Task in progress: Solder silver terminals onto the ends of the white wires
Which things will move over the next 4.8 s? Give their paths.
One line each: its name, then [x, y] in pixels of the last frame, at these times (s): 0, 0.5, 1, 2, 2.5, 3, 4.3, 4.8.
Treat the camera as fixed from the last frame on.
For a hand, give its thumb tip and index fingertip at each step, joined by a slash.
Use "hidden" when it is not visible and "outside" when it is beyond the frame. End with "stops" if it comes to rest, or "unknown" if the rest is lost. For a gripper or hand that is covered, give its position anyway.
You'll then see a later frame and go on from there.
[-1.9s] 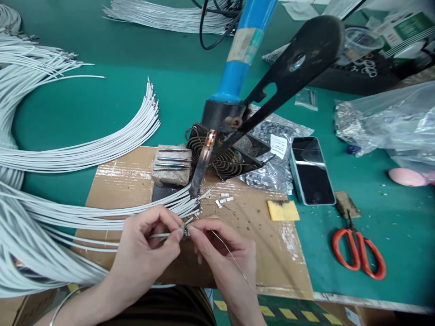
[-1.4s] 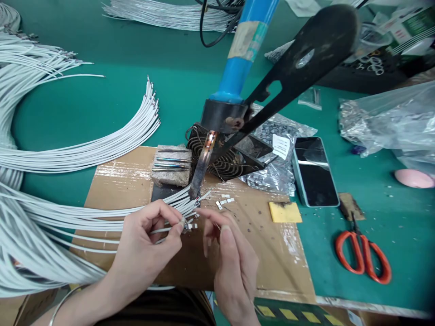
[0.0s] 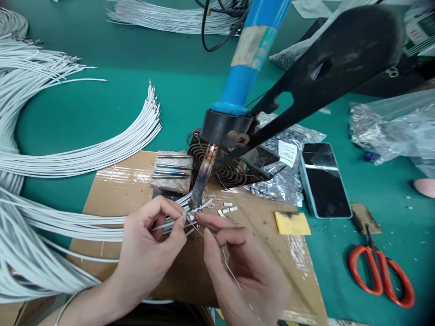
white wire: [162, 225] [163, 223] [164, 215] [164, 216] [164, 217] stops
thin solder wire: [226, 263] [227, 262] [234, 259] stops
left hand: [186, 220]/[183, 225] [185, 217]/[182, 223] [185, 209]/[181, 217] [185, 209]/[182, 217] [185, 209]/[182, 215] [186, 211]/[181, 218] [186, 212]/[183, 219] [186, 212]/[185, 221]
right hand: [205, 232]/[210, 249] [204, 231]/[211, 247] [208, 223]/[212, 241] [208, 224]/[214, 242] [208, 223]/[212, 240] [207, 223]/[211, 239] [204, 221]/[208, 235] [204, 224]/[206, 234]

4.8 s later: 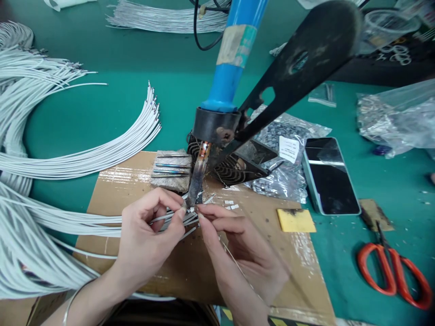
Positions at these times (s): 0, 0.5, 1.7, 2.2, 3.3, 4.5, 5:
white wire: [162, 217] [163, 218] [165, 218] [164, 218] [164, 218] [166, 220] [158, 254]
small silver terminal: [192, 209] [192, 210] [192, 209] [192, 209] [191, 210] [191, 211] [197, 236]
thin solder wire: [232, 257] [231, 258] [231, 257] [231, 257] [231, 258] [231, 263] [250, 281]
left hand: [185, 210]/[183, 219] [183, 210]/[182, 218] [186, 208]/[182, 218] [185, 208]/[183, 217] [185, 208]/[185, 220] [183, 208]/[182, 220] [186, 229]/[178, 241]

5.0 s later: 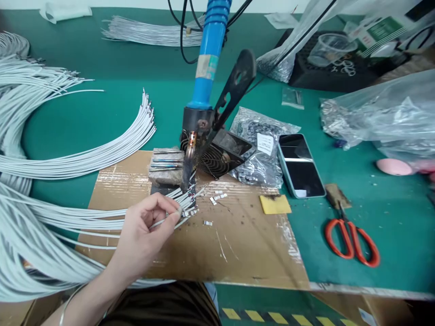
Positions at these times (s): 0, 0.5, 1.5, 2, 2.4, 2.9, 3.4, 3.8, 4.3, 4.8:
white wire: [160, 222] [147, 277] [148, 323] [167, 295] outside [164, 292] stops
small silver terminal: [191, 212] [183, 253] [177, 273] [187, 269] [186, 319] [185, 276] stops
thin solder wire: [235, 244] [254, 257] [220, 297] [226, 292] [284, 267] [278, 256] [245, 256] [238, 264] [217, 267] [217, 267]
white wire: hidden hidden hidden hidden hidden hidden hidden [156, 251] [156, 256] [157, 265]
small silver terminal: [209, 223] [209, 223] [209, 223] [209, 223] [209, 223] [209, 223] [208, 223] [203, 233] [180, 248] [182, 258]
left hand: [182, 212]/[176, 222] [172, 248]/[165, 261] [173, 275]/[165, 280] [161, 263]/[166, 268] [131, 283]/[130, 299] [112, 230]/[116, 226] unknown

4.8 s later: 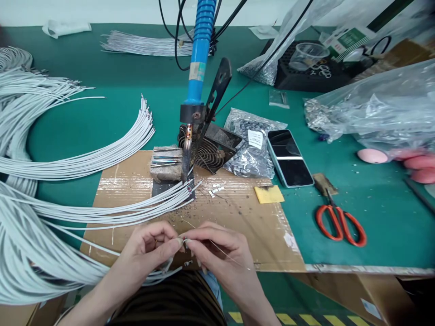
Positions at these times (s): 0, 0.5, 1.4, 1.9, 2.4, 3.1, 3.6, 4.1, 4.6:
thin solder wire: [217, 247] [228, 252] [218, 275] [228, 260] [232, 246] [220, 256] [227, 265] [225, 252] [220, 259]
small silver terminal: [185, 242] [188, 246] [184, 238] [186, 242] [193, 233] [184, 235] [186, 238] [188, 243] [186, 240]
left hand: [184, 237]/[178, 252] [189, 243]/[185, 259] [181, 234]/[179, 244] [181, 237]/[180, 246] [177, 230]/[175, 242] [181, 234]/[174, 243] [184, 238]/[175, 246] [181, 238]/[182, 247] [179, 233]/[176, 242]
right hand: [185, 241]/[178, 242] [189, 244]/[183, 249] [189, 245]/[180, 241] [187, 239]/[178, 242] [195, 229]/[194, 235] [188, 237]/[180, 234] [195, 240]/[185, 237] [188, 240]/[182, 241] [186, 237]/[177, 242]

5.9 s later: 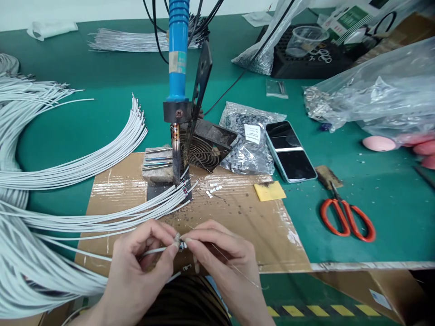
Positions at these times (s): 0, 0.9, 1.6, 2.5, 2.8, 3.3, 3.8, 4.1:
thin solder wire: [229, 263] [225, 261] [216, 241] [209, 220] [210, 219] stops
white wire: [157, 250] [157, 244] [151, 219] [154, 202] [154, 200] stops
small silver terminal: [183, 244] [182, 238] [179, 209] [179, 191] [179, 190] stops
left hand: [176, 240]/[175, 251] [177, 235]/[176, 248] [173, 212]/[168, 217] [174, 194]/[170, 200] [174, 189]/[172, 196] stops
right hand: [185, 240]/[179, 239] [188, 235]/[179, 232] [204, 213]/[202, 231] [191, 203]/[195, 213] [192, 202]/[196, 211] stops

